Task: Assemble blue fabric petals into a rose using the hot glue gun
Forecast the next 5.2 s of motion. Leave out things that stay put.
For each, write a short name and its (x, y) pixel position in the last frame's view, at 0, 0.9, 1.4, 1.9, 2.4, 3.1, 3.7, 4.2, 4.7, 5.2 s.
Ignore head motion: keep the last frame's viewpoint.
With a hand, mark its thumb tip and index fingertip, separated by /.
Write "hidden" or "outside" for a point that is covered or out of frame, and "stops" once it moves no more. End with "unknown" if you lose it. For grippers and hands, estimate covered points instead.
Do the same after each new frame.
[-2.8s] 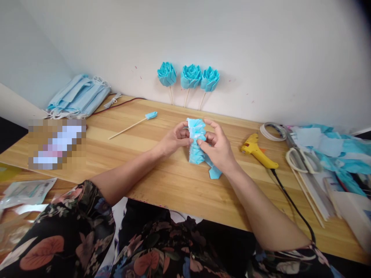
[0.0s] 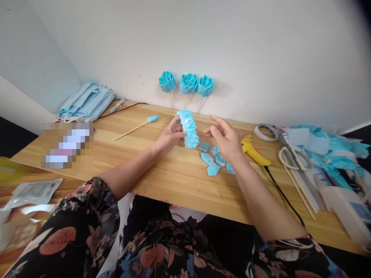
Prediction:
strip of joined blue fabric petals: (189, 128) (189, 127) (190, 128) (198, 137) (187, 142) (191, 153) (189, 162) (190, 156) (190, 157) (191, 160)
left hand: (189, 134)/(188, 117) (188, 132)/(187, 116) (189, 133)/(188, 116) (192, 137)/(200, 127) (189, 129)/(193, 127) (195, 135)/(198, 140) (200, 142)/(194, 146) (195, 134)/(191, 141) (197, 138)/(191, 142) (198, 142)/(192, 145)
right hand: (210, 127)/(208, 115) (207, 144)/(202, 143) (205, 144)/(199, 141) (204, 136)/(203, 139) (194, 144)/(193, 152) (203, 137)/(202, 124) (202, 138)/(200, 129) (200, 139)/(198, 128) (202, 136)/(198, 131) (203, 136)/(202, 126)

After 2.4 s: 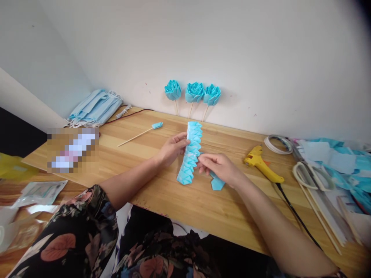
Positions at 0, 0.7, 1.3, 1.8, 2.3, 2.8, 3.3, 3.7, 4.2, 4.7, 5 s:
strip of joined blue fabric petals: (191, 153) (194, 165) (192, 175) (193, 169) (194, 169) (194, 173) (194, 165) (196, 166) (194, 168) (195, 172) (195, 173)
left hand: (193, 140)/(198, 137) (200, 147)/(202, 151) (204, 154)/(198, 158) (199, 145)/(195, 152) (201, 150)/(195, 153) (202, 154)/(196, 157) (199, 146)/(194, 150) (199, 147)/(195, 152) (200, 148)/(196, 151) (202, 153)/(195, 156) (204, 156)/(196, 158)
right hand: (198, 156)/(196, 164) (208, 149)/(207, 135) (206, 150)/(205, 140) (204, 151)/(203, 139) (206, 148)/(203, 142) (208, 147)/(208, 137) (217, 142)/(211, 134) (209, 146)/(204, 142) (206, 150)/(204, 143) (204, 152)/(201, 143) (208, 148)/(204, 140)

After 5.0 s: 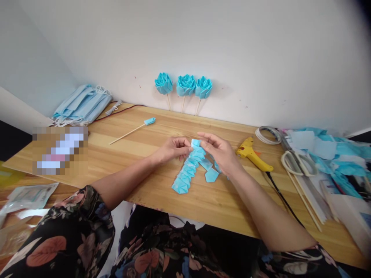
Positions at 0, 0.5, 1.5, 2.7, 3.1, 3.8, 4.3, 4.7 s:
strip of joined blue fabric petals: (189, 167) (190, 160) (195, 152) (190, 152) (188, 150) (191, 151) stops
yellow hot glue gun: (253, 155) (253, 155) (253, 155) (253, 155) (249, 151) (233, 144) (225, 147) (224, 148)
left hand: (197, 150)/(189, 152) (191, 139)/(186, 144) (193, 140)/(188, 147) (189, 139)/(185, 142) (188, 138)/(186, 139) (194, 148)/(196, 142) stops
right hand: (201, 142)/(197, 134) (201, 142)/(196, 134) (196, 146)/(194, 133) (231, 129)/(228, 119) (252, 159)/(247, 146) (241, 145)/(221, 145) (229, 150)/(215, 145) (227, 151)/(216, 144)

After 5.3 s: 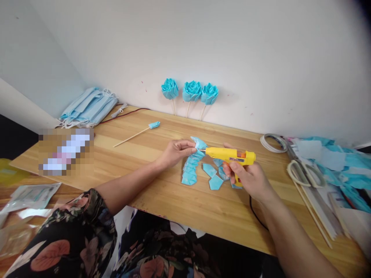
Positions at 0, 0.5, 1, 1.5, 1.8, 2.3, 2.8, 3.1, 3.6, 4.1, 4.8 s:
strip of joined blue fabric petals: (192, 161) (183, 152) (187, 155) (194, 156) (194, 159) (195, 161) (196, 159) (196, 160) (195, 164) (196, 166) (196, 170)
yellow hot glue gun: (230, 158) (251, 153) (264, 172) stops
left hand: (198, 151)/(198, 150) (189, 138)/(187, 139) (191, 139)/(190, 143) (195, 144)/(196, 145) (198, 150)/(196, 151) (195, 147)/(193, 150) (195, 143)/(191, 148) (198, 147)/(192, 151) (196, 146)/(191, 150) (198, 148)/(192, 155) (201, 156)/(194, 157)
right hand: (228, 160)/(218, 153) (246, 159)/(258, 137) (258, 163)/(258, 142) (198, 145)/(208, 122) (199, 148)/(211, 125) (204, 145)/(210, 126) (201, 148)/(215, 125) (201, 148)/(209, 126) (201, 147)/(203, 130) (202, 146)/(200, 146) (201, 146)/(201, 147)

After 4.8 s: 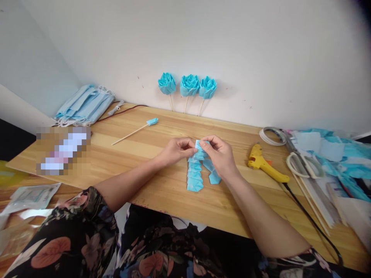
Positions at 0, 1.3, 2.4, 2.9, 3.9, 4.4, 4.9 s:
strip of joined blue fabric petals: (195, 164) (195, 149) (194, 144) (195, 146) (191, 134) stops
left hand: (200, 150)/(194, 152) (192, 139)/(192, 138) (195, 143)/(194, 130) (197, 148)/(196, 130) (194, 142)/(190, 122) (194, 144)/(190, 123) (196, 148)/(193, 126)
right hand: (200, 141)/(200, 142) (198, 143)/(196, 138) (202, 139)/(200, 129) (197, 145)/(197, 131) (198, 142)/(199, 129) (202, 140)/(198, 130) (196, 146)/(199, 127)

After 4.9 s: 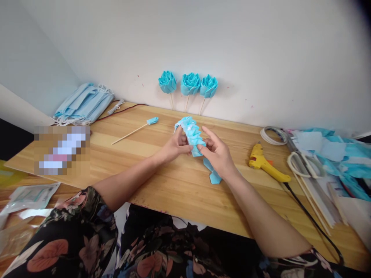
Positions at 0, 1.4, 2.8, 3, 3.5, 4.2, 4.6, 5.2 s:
strip of joined blue fabric petals: (192, 134) (187, 130) (185, 129) (185, 129) (185, 126) (187, 128) stops
yellow hot glue gun: (265, 164) (265, 164) (262, 159) (276, 147) (236, 153) (225, 157) (227, 156) hidden
loose blue fabric petal: (209, 164) (204, 150) (198, 161) stops
left hand: (196, 148)/(192, 126) (192, 140)/(186, 122) (189, 138)/(184, 128) (189, 137)/(184, 128) (191, 139)/(185, 125) (193, 139)/(187, 126) stops
right hand: (196, 146)/(198, 127) (207, 149)/(202, 140) (260, 165)/(262, 148) (272, 152)/(271, 142) (231, 155)/(229, 136) (218, 159)/(221, 138) (220, 158)/(223, 137) unknown

